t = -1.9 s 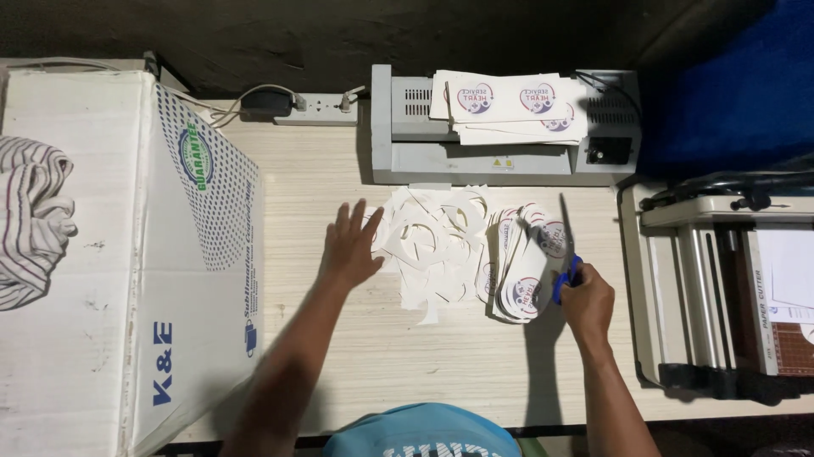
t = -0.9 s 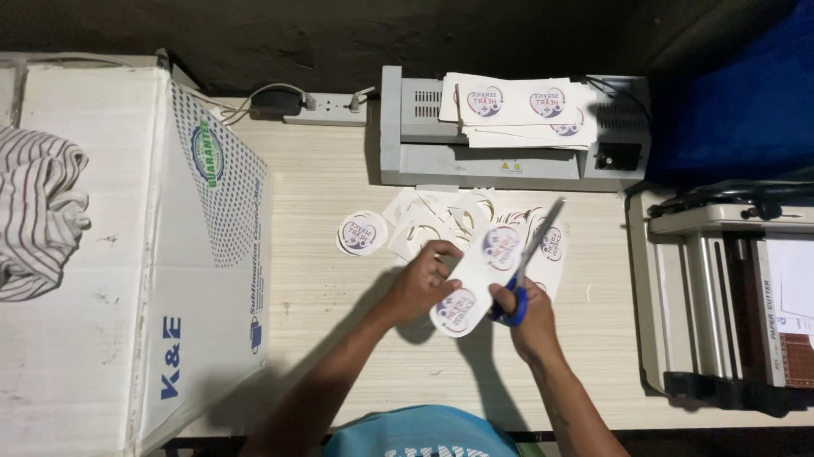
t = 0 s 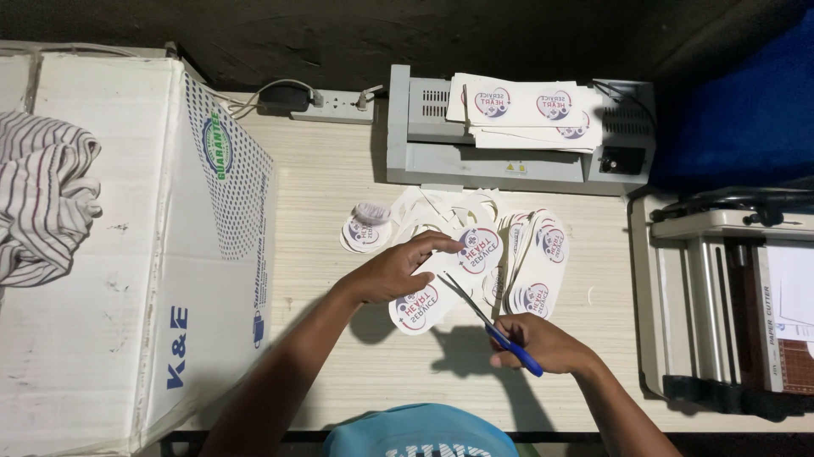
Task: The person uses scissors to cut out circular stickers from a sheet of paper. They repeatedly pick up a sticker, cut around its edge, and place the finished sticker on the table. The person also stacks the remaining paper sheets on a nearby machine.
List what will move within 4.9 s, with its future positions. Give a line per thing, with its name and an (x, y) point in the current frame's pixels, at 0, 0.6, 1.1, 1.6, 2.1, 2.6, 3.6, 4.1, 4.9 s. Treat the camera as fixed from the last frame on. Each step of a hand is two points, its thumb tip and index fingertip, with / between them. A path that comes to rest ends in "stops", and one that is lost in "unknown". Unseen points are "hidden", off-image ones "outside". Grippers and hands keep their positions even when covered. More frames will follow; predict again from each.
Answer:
blue-handled scissors: (491, 326) (491, 326) (497, 325) (492, 294) (499, 294) (502, 298) (478, 320) (445, 337) (393, 375)
round heart-logo sticker: (371, 213) (371, 213) (371, 213) (371, 213) (368, 190) (366, 171) (355, 236) stops
heart-logo paper sticker: (416, 306) (425, 314) (427, 295) (441, 313) (454, 318) (459, 325) (422, 343) (388, 333) (376, 301)
heart-logo paper sticker: (478, 250) (488, 260) (457, 242) (448, 248) stops
left hand: (427, 280)/(465, 248) (438, 292)/(474, 260) (433, 273)/(446, 243) (448, 287)/(456, 247) (385, 186)/(377, 154) (364, 188)/(360, 168) (421, 343)/(424, 328) (383, 350)/(390, 337) (383, 314)/(384, 298)
right hand: (490, 366)/(507, 354) (487, 358)/(508, 350) (493, 360)/(505, 354) (465, 306)/(480, 303) (475, 311)/(486, 309) (479, 314)/(490, 313) (451, 332)/(462, 329) (412, 346)/(425, 342) (366, 403)/(376, 395)

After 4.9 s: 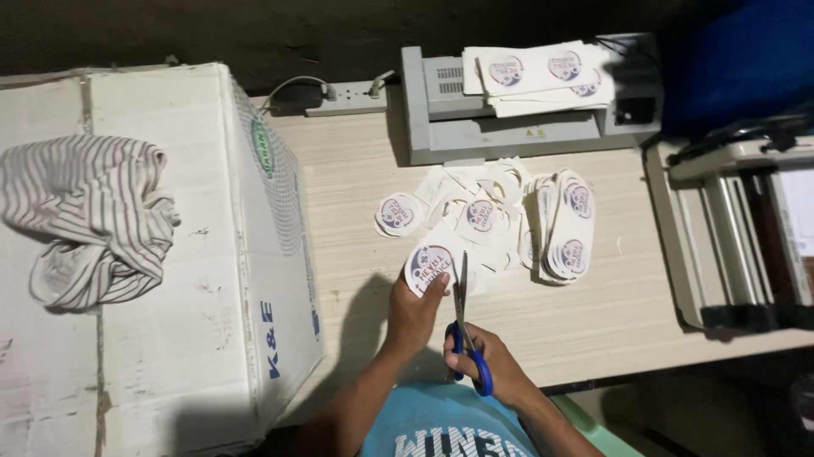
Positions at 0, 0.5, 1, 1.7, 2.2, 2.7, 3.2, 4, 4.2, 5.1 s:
blue-handled scissors: (463, 330) (465, 320) (478, 310) (465, 312) (471, 298) (492, 294) (518, 283) (510, 251) (520, 250) (522, 271)
heart-logo paper sticker: (431, 267) (433, 262) (433, 253) (429, 239) (439, 242) (444, 240) (457, 243) (401, 214) (400, 205) (397, 204)
left hand: (446, 275)/(441, 261) (447, 272)/(443, 260) (444, 266)/(443, 250) (444, 249)/(446, 246) (455, 253)/(449, 228) (457, 253)/(454, 230) (468, 254)/(462, 243) (398, 219)/(389, 209) (395, 210)/(377, 188) (483, 207)/(479, 207)
right hand: (446, 358)/(449, 352) (448, 344)/(455, 346) (470, 334)/(475, 336) (450, 337)/(456, 340) (454, 318)/(461, 323) (489, 319)/(491, 318) (505, 305)/(513, 309) (489, 264)/(500, 269) (499, 263)/(508, 270) (501, 280)/(510, 287)

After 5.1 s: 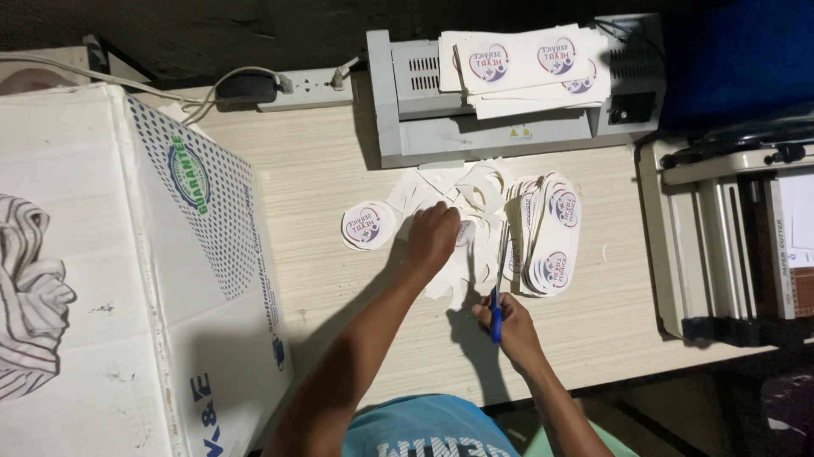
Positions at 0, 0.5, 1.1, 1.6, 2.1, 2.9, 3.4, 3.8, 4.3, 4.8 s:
blue-handled scissors: (497, 294) (455, 317) (446, 312) (458, 315) (447, 323) (456, 305) (485, 304) (498, 305) (499, 281) (599, 225)
heart-logo paper sticker: (462, 234) (425, 239) (419, 257) (416, 256) (412, 250) (417, 259) (419, 260) (425, 253) (364, 229) (367, 228)
left hand: (457, 224)/(453, 225) (428, 254)/(419, 243) (428, 272)/(415, 248) (422, 271)/(412, 244) (424, 258)/(416, 240) (429, 267)/(422, 236) (430, 272)/(425, 240) (434, 265)/(424, 241) (372, 241)/(356, 222) (371, 244)/(348, 215)
right hand: (474, 305)/(483, 310) (439, 341)/(440, 337) (428, 337)/(432, 341) (445, 338)/(452, 344) (431, 349)/(437, 354) (445, 332)/(449, 335) (481, 334)/(490, 335) (496, 328)/(497, 323) (477, 295)/(492, 295) (569, 241)/(597, 245)

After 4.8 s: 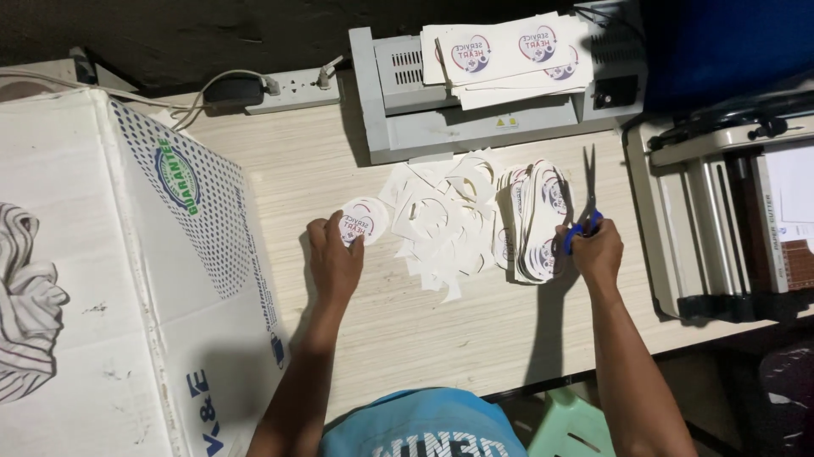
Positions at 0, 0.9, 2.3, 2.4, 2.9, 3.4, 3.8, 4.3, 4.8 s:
blue-handled scissors: (589, 211) (521, 242) (485, 310) (485, 307) (502, 295) (492, 257) (465, 289) (443, 304) (451, 304)
heart-logo paper sticker: (547, 258) (461, 294) (421, 323) (422, 320) (442, 271) (445, 294) (402, 260) stops
heart-logo paper sticker: (553, 196) (486, 219) (463, 251) (463, 249) (438, 217) (430, 215) stops
left hand: (363, 241)/(339, 212) (459, 273)/(459, 247) (432, 295)/(456, 246) (435, 293)/(456, 245) (439, 249)/(434, 209) (437, 270)/(418, 230) (411, 262)/(401, 234) stops
right hand: (560, 228)/(588, 231) (493, 261)/(502, 259) (491, 349)/(505, 337) (491, 342)/(507, 332) (487, 319)/(500, 316) (464, 280)/(472, 274) (446, 310)/(450, 305) (428, 338)/(433, 331) (445, 331)/(449, 330)

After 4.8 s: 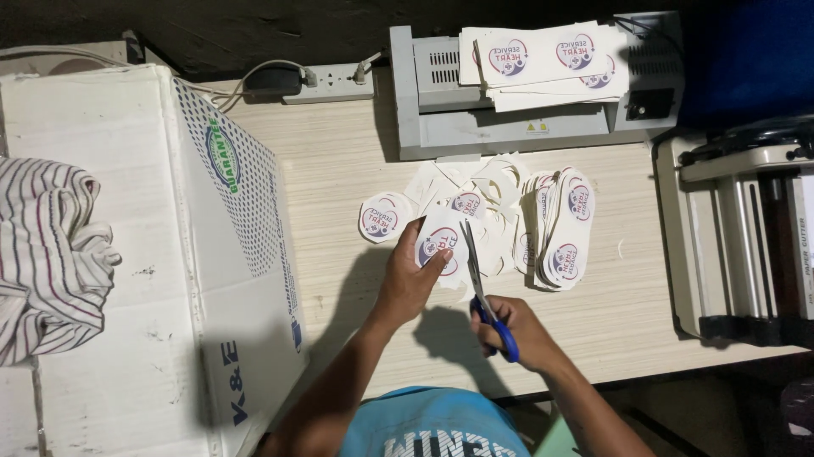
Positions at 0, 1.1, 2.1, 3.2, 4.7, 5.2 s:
blue-handled scissors: (481, 300) (458, 308) (486, 292) (510, 293) (523, 203) (491, 263)
heart-logo paper sticker: (439, 249) (424, 233) (445, 237) (457, 239) (379, 220) (379, 220)
heart-logo paper sticker: (467, 207) (467, 207) (467, 207) (467, 207) (487, 194) (466, 244)
left hand: (451, 251)/(441, 221) (442, 240)/(444, 243) (460, 253)/(456, 233) (465, 260)/(459, 237) (412, 237)/(406, 226) (462, 242)/(460, 236)
right hand: (473, 326)/(477, 325) (445, 333)/(448, 334) (473, 317)/(481, 320) (506, 316)/(509, 317) (502, 208)/(509, 203) (469, 274)/(469, 274)

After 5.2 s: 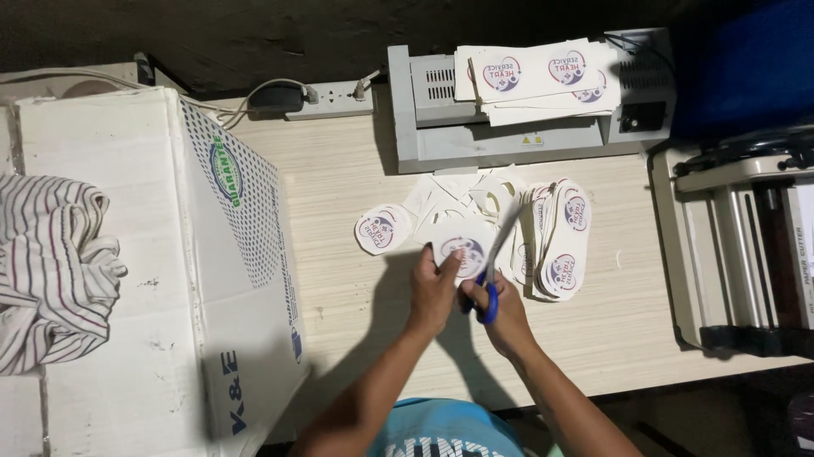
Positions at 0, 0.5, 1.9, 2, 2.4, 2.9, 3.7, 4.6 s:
blue-handled scissors: (490, 274) (473, 300) (475, 309) (469, 309) (474, 293) (488, 296) (473, 310) (486, 303)
heart-logo paper sticker: (462, 256) (438, 254) (434, 243) (431, 243) (444, 250) (443, 247) (429, 243) (436, 241)
left hand: (460, 253)/(458, 248) (439, 248)/(440, 232) (451, 257)/(444, 245) (447, 255)/(442, 245) (454, 260)/(452, 248) (449, 258)/(446, 242) (447, 250)/(449, 249) (451, 250)/(446, 245)
right hand: (468, 285)/(468, 285) (460, 330)/(465, 324) (465, 335)/(468, 334) (458, 334)/(462, 336) (457, 319)/(464, 322) (477, 321)/(484, 323) (463, 337)/(471, 339) (477, 327)/(485, 332)

